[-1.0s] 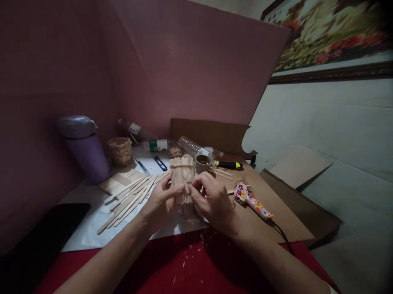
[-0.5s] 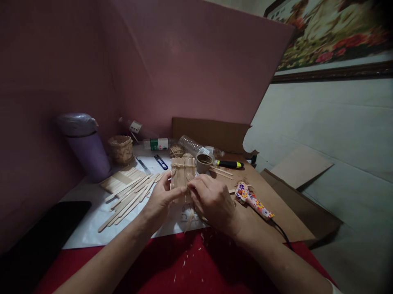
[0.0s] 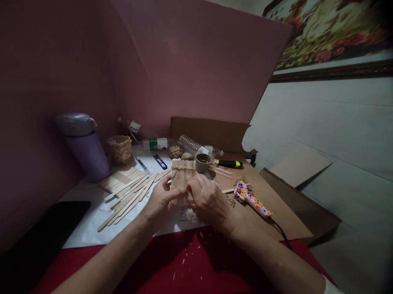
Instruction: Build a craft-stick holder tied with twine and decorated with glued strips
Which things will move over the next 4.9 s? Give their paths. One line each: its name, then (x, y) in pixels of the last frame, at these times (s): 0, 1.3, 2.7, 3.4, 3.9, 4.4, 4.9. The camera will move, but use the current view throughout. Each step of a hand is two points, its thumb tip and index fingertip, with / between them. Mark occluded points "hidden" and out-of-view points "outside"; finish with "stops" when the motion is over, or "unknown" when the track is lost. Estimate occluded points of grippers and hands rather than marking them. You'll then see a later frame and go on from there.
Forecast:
right hand: (191, 187)/(189, 192) (192, 187)/(190, 189) (189, 187)/(188, 187) (190, 189)/(189, 192) (193, 195)/(190, 200) (193, 187)/(190, 187) (191, 186)/(190, 190)

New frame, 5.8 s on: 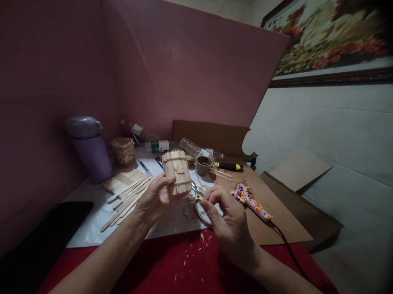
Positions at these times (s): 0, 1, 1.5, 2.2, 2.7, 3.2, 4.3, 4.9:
craft-stick holder tied with twine: (177, 173) (164, 169) (169, 171) (186, 180) (191, 184) stops
floral hot glue gun: (251, 203) (251, 203) (249, 198) (256, 190) (231, 196) (226, 195) (227, 195) (230, 196)
left hand: (177, 178)/(178, 169) (168, 171)/(166, 166) (173, 175)/(172, 167) (187, 188)/(186, 173) (193, 193)/(191, 177) stops
right hand: (205, 202)/(210, 211) (223, 210)/(224, 215) (250, 197)/(248, 197) (248, 206)/(252, 208) (221, 212)/(227, 219) (218, 210)/(224, 219) (219, 209)/(228, 220) (221, 209)/(229, 220)

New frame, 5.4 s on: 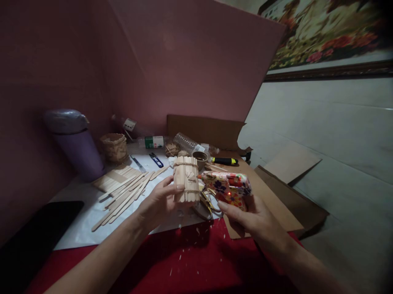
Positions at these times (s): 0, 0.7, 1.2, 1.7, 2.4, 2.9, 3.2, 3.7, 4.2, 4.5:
craft-stick holder tied with twine: (186, 180) (166, 166) (152, 163) (151, 164) (173, 172) (177, 174) stops
floral hot glue gun: (230, 187) (245, 189) (249, 193) stops
left hand: (186, 186)/(188, 175) (167, 171)/(170, 162) (157, 167)/(157, 161) (157, 167)/(156, 159) (176, 178)/(175, 165) (180, 182)/(177, 167) (181, 182)/(178, 168) (182, 181)/(181, 169) (181, 181)/(180, 169) (179, 179)/(179, 168)
right hand: (219, 199)/(227, 208) (246, 198)/(253, 197) (181, 214)/(179, 218) (169, 217)/(171, 217) (188, 179)/(187, 181) (187, 178)/(185, 178) (189, 179)/(184, 179) (187, 178)/(185, 181) (186, 185)/(180, 185) (198, 176)/(189, 172)

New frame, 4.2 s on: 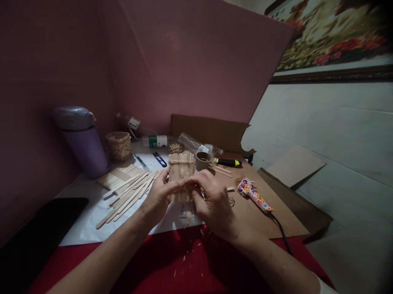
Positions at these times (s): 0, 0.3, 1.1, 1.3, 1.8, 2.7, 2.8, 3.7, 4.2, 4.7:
left hand: (187, 181)/(185, 169) (184, 179)/(185, 168) (187, 180)/(186, 170) (186, 178)/(186, 170) (184, 179)/(189, 169) (187, 178)/(192, 171) (187, 177)/(192, 171) (176, 174)/(183, 171) (171, 175)/(181, 168) (175, 173)/(184, 168)
right hand: (192, 185)/(186, 185) (204, 177)/(195, 172) (189, 182)/(192, 181) (192, 179)/(193, 181) (190, 181)/(196, 183) (200, 172)/(201, 181) (200, 173)/(201, 182) (211, 172)/(207, 177) (195, 185)/(190, 184) (194, 188)/(195, 182)

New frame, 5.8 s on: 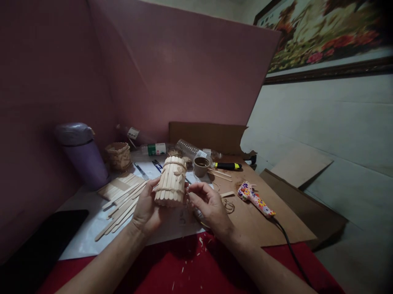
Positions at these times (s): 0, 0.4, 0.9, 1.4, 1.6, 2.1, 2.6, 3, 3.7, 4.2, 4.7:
craft-stick holder tied with twine: (171, 181) (171, 181) (175, 184) (177, 186) (178, 187) (186, 194) (187, 196) (188, 197) (184, 197) (176, 187) (159, 176)
small wooden petal strip: hidden hidden (199, 181) (198, 184) (197, 185) (193, 194) (193, 195) (194, 196) (190, 196) (201, 187) hidden
left hand: (165, 177)/(178, 172) (162, 178)/(176, 173) (168, 179)/(179, 176) (170, 179)/(183, 177) (174, 182)/(184, 179) (184, 189)/(186, 179) (185, 192)/(186, 178) (186, 192)/(187, 179) (186, 190)/(184, 183) (178, 184)/(176, 177) (158, 172)/(160, 168)
right hand: (190, 193)/(190, 190) (187, 199)/(188, 200) (200, 186)/(200, 185) (202, 190)/(200, 190) (201, 191)/(199, 192) (197, 198)/(196, 204) (197, 198)/(196, 203) (198, 198)/(198, 204) (193, 200)/(193, 203) (200, 192)/(199, 194) (189, 200)/(190, 204)

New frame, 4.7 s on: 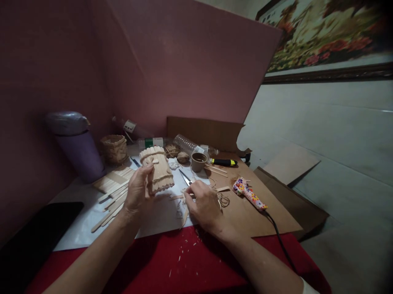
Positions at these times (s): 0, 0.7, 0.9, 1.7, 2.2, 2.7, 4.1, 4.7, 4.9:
craft-stick holder tied with twine: (157, 169) (162, 172) (165, 173) (184, 184) stops
floral hot glue gun: (247, 194) (244, 188) (247, 188) (227, 186) (222, 184) (222, 186) (223, 187) stops
left hand: (156, 165)/(158, 161) (162, 167)/(164, 165) (164, 169)/(165, 167) (184, 185)/(184, 171) stops
right hand: (186, 194)/(187, 197) (247, 196)/(243, 188) (249, 190)/(245, 189) (220, 196)/(228, 219) (216, 195)/(224, 217) (215, 196)/(223, 216) (215, 198)/(226, 223) stops

